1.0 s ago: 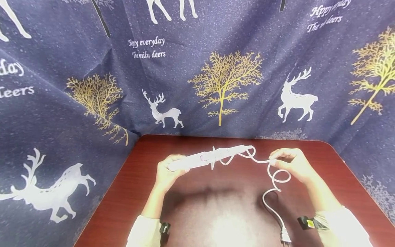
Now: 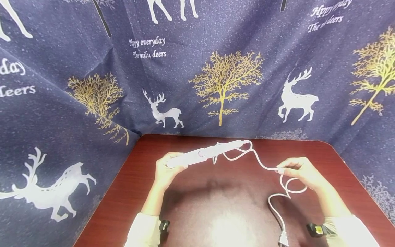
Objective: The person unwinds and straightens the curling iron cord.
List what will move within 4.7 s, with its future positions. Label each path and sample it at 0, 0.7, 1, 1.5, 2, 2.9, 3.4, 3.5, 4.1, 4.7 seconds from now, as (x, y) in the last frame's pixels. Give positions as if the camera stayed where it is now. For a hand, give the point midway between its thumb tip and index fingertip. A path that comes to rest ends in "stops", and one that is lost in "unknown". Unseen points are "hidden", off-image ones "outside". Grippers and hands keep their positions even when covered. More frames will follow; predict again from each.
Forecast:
white curling iron with cord: (207, 153) (212, 164) (212, 163) (214, 163) (215, 165) (216, 168) (217, 168) (216, 168) (216, 168) (212, 162)
left hand: (183, 161) (186, 167) (186, 167) (187, 166) (187, 167) (188, 168) (189, 167) (189, 168) (190, 168) (187, 165)
right hand: (279, 171) (269, 156) (268, 152) (266, 165) (265, 163) (234, 163) (233, 169) (233, 167) (239, 157) (259, 157)

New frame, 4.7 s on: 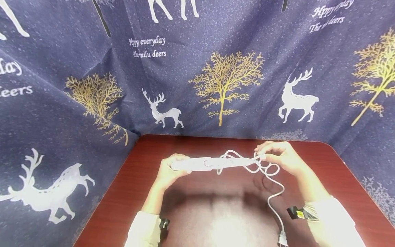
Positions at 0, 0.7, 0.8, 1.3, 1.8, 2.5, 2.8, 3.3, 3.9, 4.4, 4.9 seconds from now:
white curling iron with cord: (213, 163) (209, 155) (209, 153) (214, 163) (213, 171) (204, 165) (201, 161) (198, 156) stops
left hand: (187, 166) (184, 161) (183, 160) (187, 166) (187, 171) (181, 168) (178, 166) (174, 163) stops
right hand: (260, 158) (268, 179) (267, 180) (263, 170) (267, 154) (283, 160) (285, 165) (280, 179) (273, 179) (271, 181) (274, 186)

